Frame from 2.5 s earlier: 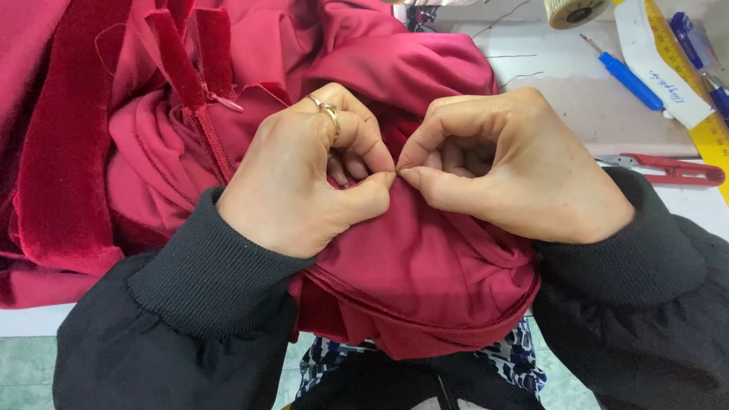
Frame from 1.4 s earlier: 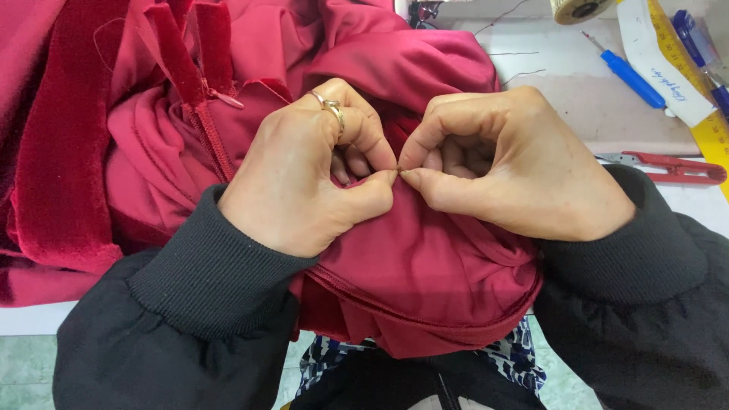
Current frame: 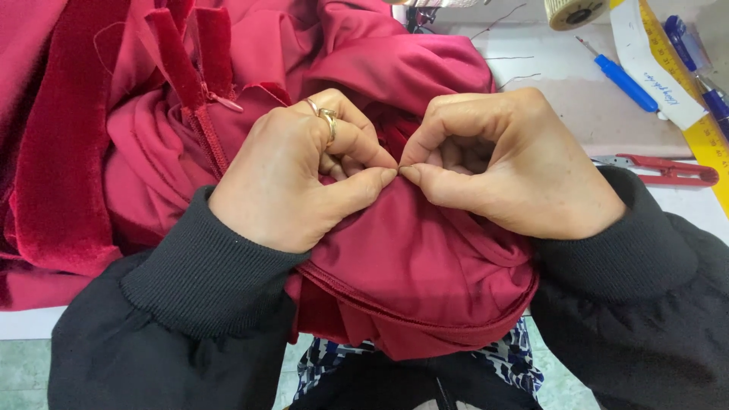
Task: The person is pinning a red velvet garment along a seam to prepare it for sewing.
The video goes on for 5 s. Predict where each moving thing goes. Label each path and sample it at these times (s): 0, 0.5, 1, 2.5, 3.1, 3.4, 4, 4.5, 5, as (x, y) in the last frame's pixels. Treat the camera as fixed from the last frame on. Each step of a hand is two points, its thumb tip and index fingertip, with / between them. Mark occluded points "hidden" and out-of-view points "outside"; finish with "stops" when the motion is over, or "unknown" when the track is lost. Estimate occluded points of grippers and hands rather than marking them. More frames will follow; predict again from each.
left hand: (390, 173)/(398, 174) (391, 171)/(392, 157) (391, 170)/(397, 173) (396, 173)/(394, 180) (391, 174)/(396, 176) stops

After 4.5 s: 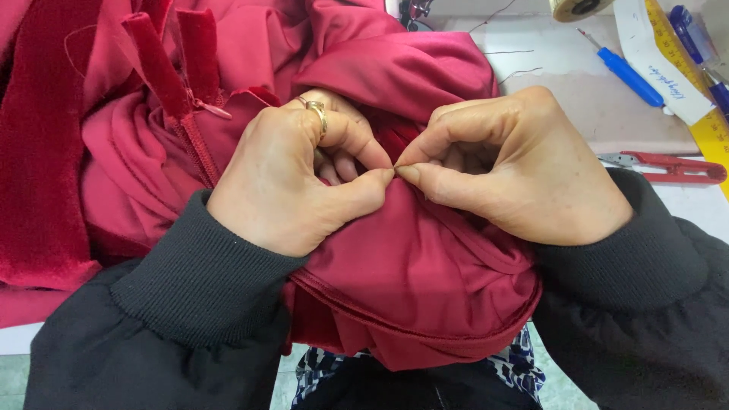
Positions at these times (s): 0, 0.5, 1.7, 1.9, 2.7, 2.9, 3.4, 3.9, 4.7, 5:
red garment with velvet trim and zipper: (387, 245) (387, 246) (387, 247) (387, 247) (409, 231) (258, 181) (406, 223) (407, 197) (403, 199) (400, 202)
left hand: (389, 176)/(391, 178) (389, 175)/(391, 176) (387, 174)/(389, 180) (379, 176)/(387, 185) (381, 169)/(363, 165) (434, 197)/(418, 152) (478, 100)/(480, 92) (463, 88)/(466, 83) stops
right hand: (405, 176)/(399, 179) (405, 174)/(399, 177) (404, 178)/(393, 177) (402, 180)/(394, 178) (430, 165)/(434, 174) (443, 172)/(448, 178) (496, 83)/(488, 94) (485, 83)/(486, 99) (483, 90)/(474, 99) (476, 101)/(473, 102)

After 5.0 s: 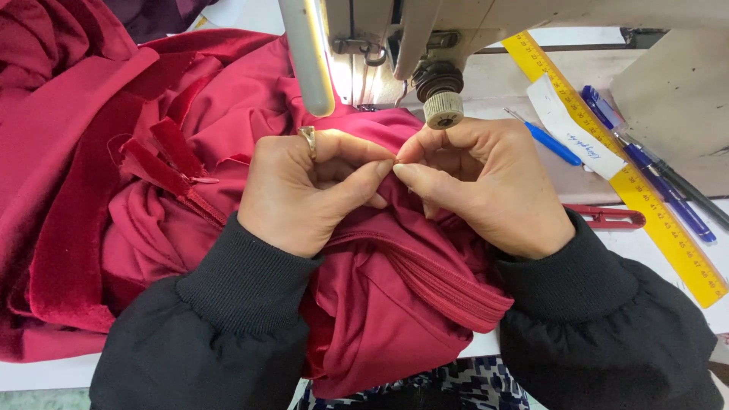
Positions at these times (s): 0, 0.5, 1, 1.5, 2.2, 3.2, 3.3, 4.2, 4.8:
left hand: (391, 167)/(391, 161) (391, 170)/(392, 166) (391, 170)/(390, 167) (393, 173)/(394, 169) (392, 172)/(395, 171) (385, 170)/(383, 181) (386, 168)/(385, 180) (368, 168)/(369, 183) (365, 172)/(366, 186)
right hand: (400, 174)/(400, 173) (397, 173)/(396, 170) (402, 177)/(395, 172) (401, 176)/(398, 177) (399, 175)/(402, 177) (397, 180)/(400, 177) (398, 179)/(400, 179) (414, 183)/(422, 184) (414, 184)/(423, 190)

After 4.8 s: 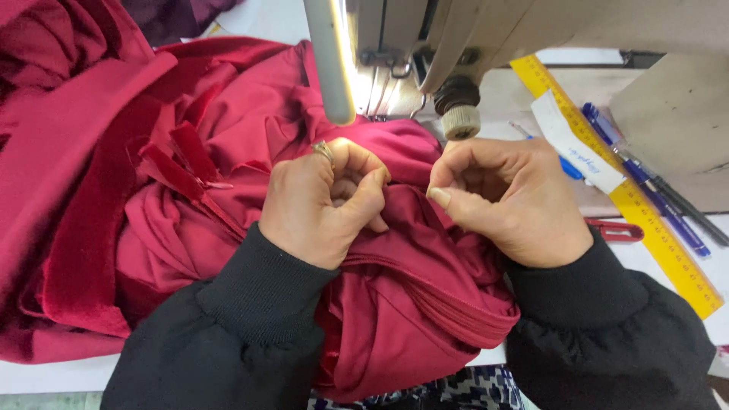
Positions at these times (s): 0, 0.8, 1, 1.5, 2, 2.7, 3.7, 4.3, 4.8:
red garment with velvet trim and zipper: (359, 251) (231, 230) (185, 233) (107, 211) (132, 195) (146, 189) (187, 185) (270, 250) (239, 258)
left hand: (378, 179)/(379, 193) (206, 301)/(199, 286) (116, 297)/(96, 292) outside (321, 241)/(320, 206) (351, 237)/(340, 215) (340, 266)/(333, 224) (274, 211)/(276, 210) (244, 225)/(244, 220)
right hand: (426, 192)/(435, 198) (448, 161)/(429, 174) (437, 179)/(422, 182) (384, 234)/(352, 197) (382, 216)/(373, 212) (401, 204)/(381, 192) (410, 211)/(372, 201) (397, 219)/(397, 240) (413, 186)/(392, 186)

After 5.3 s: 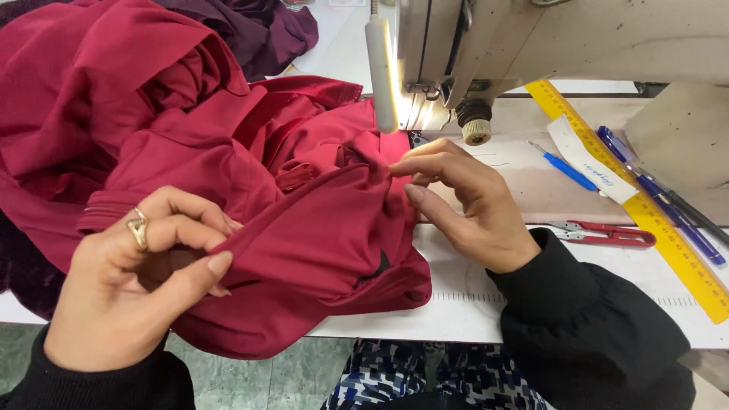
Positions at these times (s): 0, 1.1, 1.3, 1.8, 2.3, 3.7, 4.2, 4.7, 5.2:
red garment with velvet trim and zipper: (251, 188) (263, 213) (264, 216) (267, 208) (268, 197) (253, 184) (222, 188) (192, 199) (232, 194)
left hand: (230, 258)/(229, 255) (414, 367)/(406, 362) (413, 375)/(405, 365) (433, 385)/(401, 351) (419, 231)/(388, 223) (206, 189)/(231, 144) (55, 72)/outside (32, 12)/outside (170, 108)/(193, 93)
right hand: (409, 188)/(391, 172) (416, 206)/(411, 205) (388, 224)/(390, 194) (426, 185)/(438, 174) (429, 189)/(439, 178) (412, 202)/(406, 208) (404, 215)/(397, 225) (324, 277)/(312, 285) (426, 222)/(416, 208)

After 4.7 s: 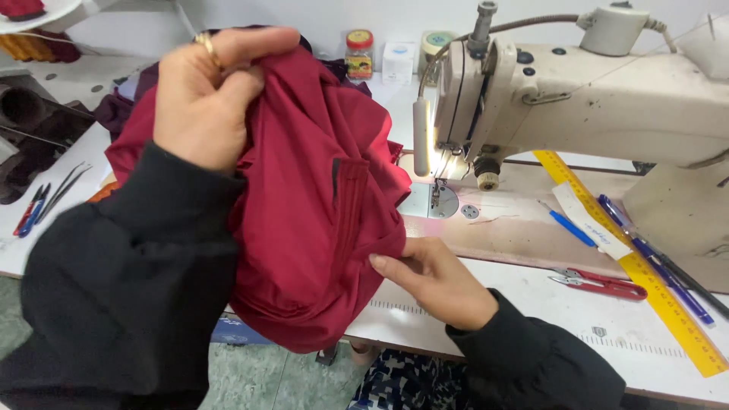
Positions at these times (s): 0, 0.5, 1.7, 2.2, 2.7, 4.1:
red garment with velvet trim and zipper: (302, 188) (299, 205) (252, 208) (266, 204) (276, 206) (292, 224)
left hand: (251, 75)/(291, 32) (271, 138)/(288, 129) (58, 300)/(96, 206) (370, 309)/(416, 282) (294, 288)/(257, 209) (261, 208)/(292, 153)
right hand: (374, 260)/(361, 269) (452, 236)/(444, 228) unknown

